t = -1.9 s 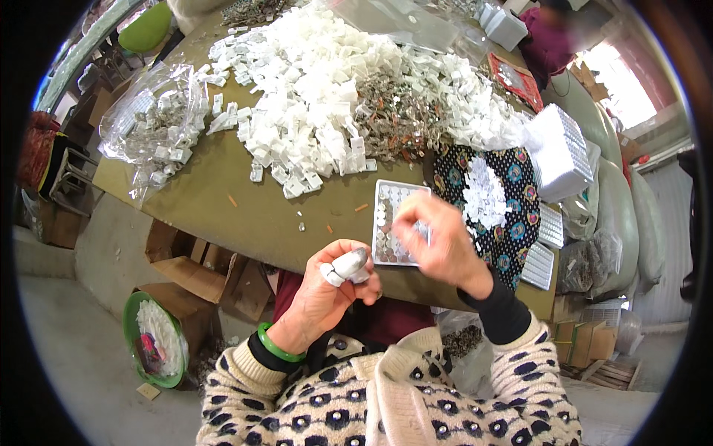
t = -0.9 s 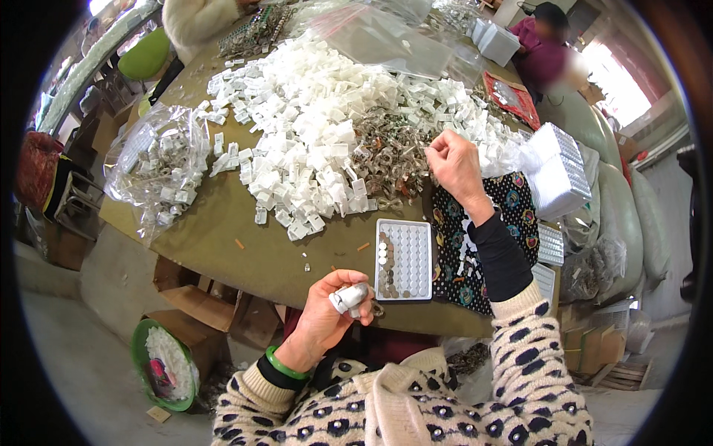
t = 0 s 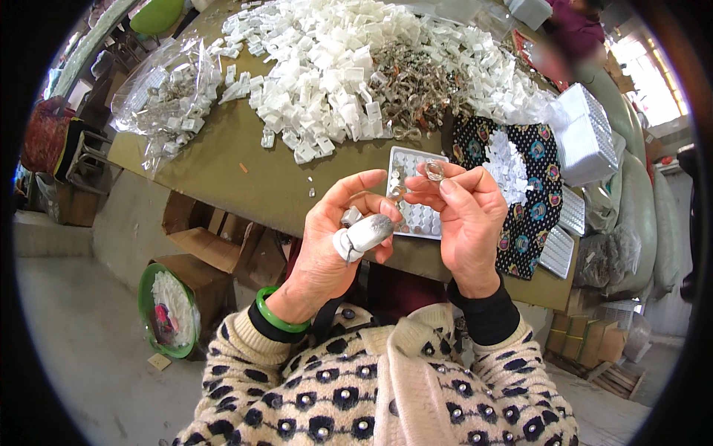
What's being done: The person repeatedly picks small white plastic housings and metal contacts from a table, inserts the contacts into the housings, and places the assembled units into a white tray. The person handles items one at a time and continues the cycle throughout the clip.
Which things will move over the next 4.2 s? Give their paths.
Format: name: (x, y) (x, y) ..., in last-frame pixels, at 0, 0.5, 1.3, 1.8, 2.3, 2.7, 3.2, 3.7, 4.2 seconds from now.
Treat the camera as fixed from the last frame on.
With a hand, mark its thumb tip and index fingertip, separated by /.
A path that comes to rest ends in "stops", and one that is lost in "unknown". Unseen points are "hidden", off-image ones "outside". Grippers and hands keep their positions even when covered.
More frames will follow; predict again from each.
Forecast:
coiled wire bundle with metal contact: (430, 173) (390, 216) (403, 233) (392, 242) (398, 232) (402, 205) (417, 185) (397, 210) (396, 225)
white hinged plastic housing: hidden hidden hidden hidden hidden hidden (374, 134) (374, 194) (377, 212)
assembled white housing with wire: (352, 216) (349, 228) (357, 252) (362, 269) (354, 255) (351, 207) (347, 157) (356, 238) (337, 231)
left hand: (379, 214)/(384, 176) (384, 226)/(388, 210) (363, 220)/(372, 214) (359, 234)/(377, 235) (350, 208)/(365, 221) (371, 131)/(362, 122) (383, 150)/(368, 151) (359, 214)/(371, 194) (366, 232)/(370, 209)
right hand: (448, 180)/(448, 185) (400, 225)/(398, 207) (392, 228)/(394, 206) (393, 238)/(393, 231) (388, 233)/(392, 224) (411, 203)/(405, 196) (425, 192)/(420, 182) (410, 209)/(406, 197) (404, 227)/(406, 219)

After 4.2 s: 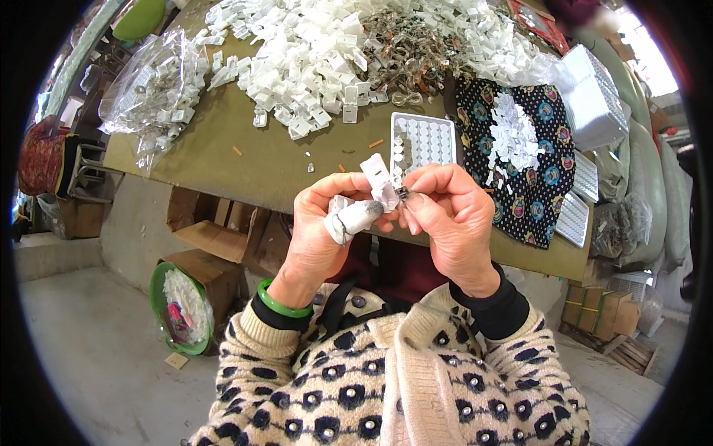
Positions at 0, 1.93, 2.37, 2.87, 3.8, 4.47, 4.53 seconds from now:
coiled wire bundle with metal contact: (402, 194) (376, 210) hidden hidden (369, 239) hidden hidden
white hinged plastic housing: (380, 182) (354, 179) (371, 193) (395, 211) (358, 197) (367, 180) (369, 180)
assembled white housing with wire: (339, 205) (350, 220) (332, 224) (352, 239) hidden (332, 210) (334, 210)
small stack of button batteries: hidden hidden hidden hidden (412, 131) (404, 161) (399, 171)
left hand: (370, 204)/(372, 179) (344, 190)/(353, 171) (371, 217)/(366, 203) (385, 231)/(379, 213) (358, 206)/(358, 194) (367, 204)/(364, 174) (370, 205)/(366, 176)
right hand: (412, 196)/(413, 187) (386, 205)/(390, 200) (385, 213)/(379, 199) (386, 216)/(378, 201) (420, 129)/(417, 123) (411, 159)/(412, 151) (405, 178)/(407, 168)

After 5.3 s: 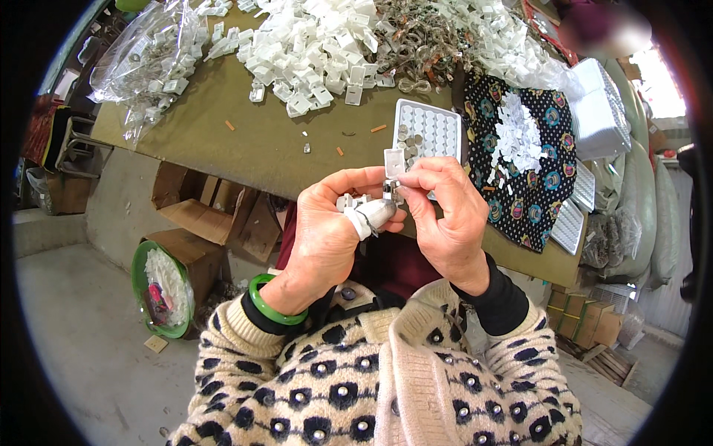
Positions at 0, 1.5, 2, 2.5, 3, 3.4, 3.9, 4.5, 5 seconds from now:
coiled wire bundle with metal contact: hidden (400, 226) (396, 227) (394, 230) (398, 247) (402, 241) hidden hidden hidden
white hinged plastic housing: (394, 176) (388, 175) (398, 187) (396, 190) (398, 204) (394, 200) (402, 215) (386, 223) (397, 209)
small stack of button batteries: (397, 186) (392, 192) (397, 204) (396, 205) (398, 211) (396, 204) hidden hidden hidden
left hand: (388, 202)/(388, 172) (365, 194)/(379, 172) (378, 203)/(385, 184) (374, 200)/(383, 186) (370, 204)/(385, 192) (369, 201)/(379, 190) (380, 210)/(385, 203) (364, 200)/(377, 193) (368, 204)/(384, 194)
right hand: (405, 189)/(407, 179) (403, 186)/(407, 175) (401, 205)/(410, 187) (402, 181)/(394, 154) (408, 185)/(406, 174) (404, 184)/(399, 180) (383, 228)/(390, 197) (384, 229)/(392, 190) (493, 182)/(497, 175)

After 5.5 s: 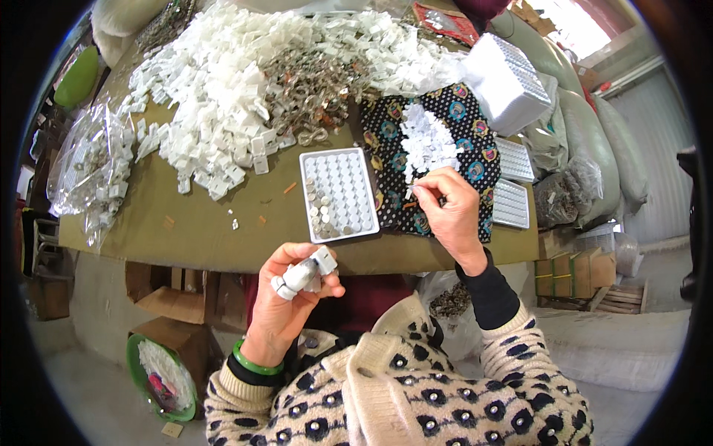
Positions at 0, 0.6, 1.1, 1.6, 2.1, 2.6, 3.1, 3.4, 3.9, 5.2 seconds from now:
white hinged plastic housing: (323, 261) (324, 261) (325, 259) (322, 259) (326, 262) (334, 269) (143, 193) (86, 161) hidden hidden
small white plastic tab: (409, 192) (332, 256) (331, 253) (328, 256) (331, 259) hidden hidden hidden hidden hidden
coiled wire bundle with metal contact: (313, 136) (313, 136) (313, 136) (313, 136) (313, 136) (313, 136) (313, 136) (313, 136) (314, 138) (318, 242)
left hand: (298, 262)/(311, 247) (293, 260)/(315, 242) (296, 257)/(315, 240) (302, 257)/(314, 242) (305, 255)/(322, 245) (321, 263)/(326, 258) (108, 157)/(104, 146) (79, 162)/(85, 137) (285, 230)/(280, 222) (281, 228)/(287, 209)
right hand: (417, 188)/(420, 188) (340, 253)/(343, 248) (340, 249)/(341, 245) (337, 253)/(336, 249) (343, 252)/(341, 253) (349, 265)/(341, 261) (375, 253)/(375, 250) (376, 234)/(377, 234) (325, 138)/(327, 130) (334, 233)/(326, 228)

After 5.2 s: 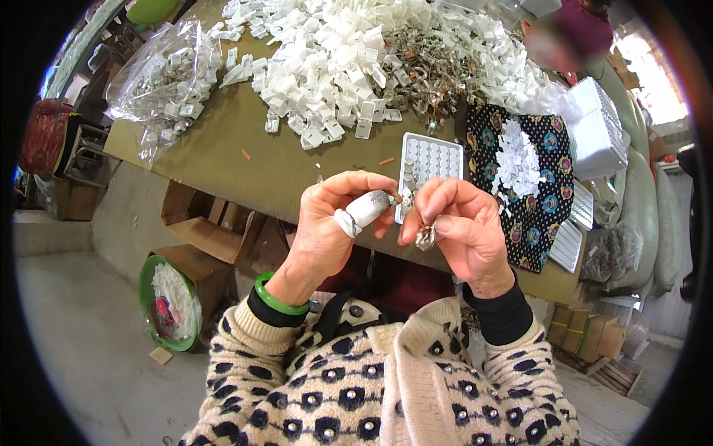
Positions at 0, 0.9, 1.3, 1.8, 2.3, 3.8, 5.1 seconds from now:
coiled wire bundle with metal contact: (419, 225) (408, 226) (409, 232) (408, 237) (406, 248) (410, 204) (404, 222)
left hand: (380, 200)/(389, 182) (399, 234)/(399, 220) (397, 237)/(399, 226) (380, 234)/(391, 234) (376, 239)/(395, 240) (397, 214)/(407, 192) (386, 224)/(377, 202)
right hand: (436, 222)/(429, 214) (414, 228)/(416, 218) (416, 233)/(416, 227) (412, 236)/(412, 230) (417, 246)/(420, 242) (427, 208)/(428, 198) (407, 239)/(403, 227)

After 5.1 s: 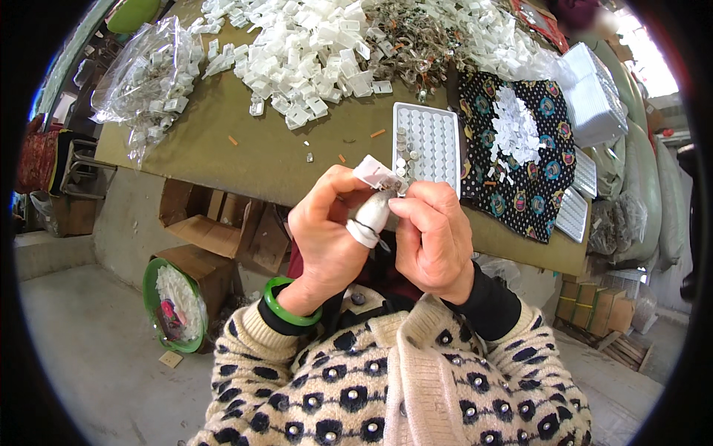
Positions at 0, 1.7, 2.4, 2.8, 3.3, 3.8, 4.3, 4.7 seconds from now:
coiled wire bundle with metal contact: (399, 191) (400, 226) (386, 224) (384, 225) (381, 226) (379, 228) (366, 226) (373, 232)
white hinged plastic housing: (377, 175) (364, 182) (344, 172) (389, 211) (371, 196) (368, 185) (376, 173) (382, 175)
left hand: (381, 196)/(369, 173) (354, 192)/(366, 170) (341, 188)/(350, 162) (381, 232)/(381, 209) (371, 213)/(373, 196) (373, 196)/(361, 187) (368, 191)/(372, 168) (378, 200)/(377, 170)
right hand: (405, 211)/(399, 196) (387, 206)/(394, 211) (382, 205)/(376, 203) (390, 225)/(378, 211) (401, 130)/(412, 125) (408, 145)/(414, 140) (421, 154)/(419, 146) (422, 160)/(423, 154)

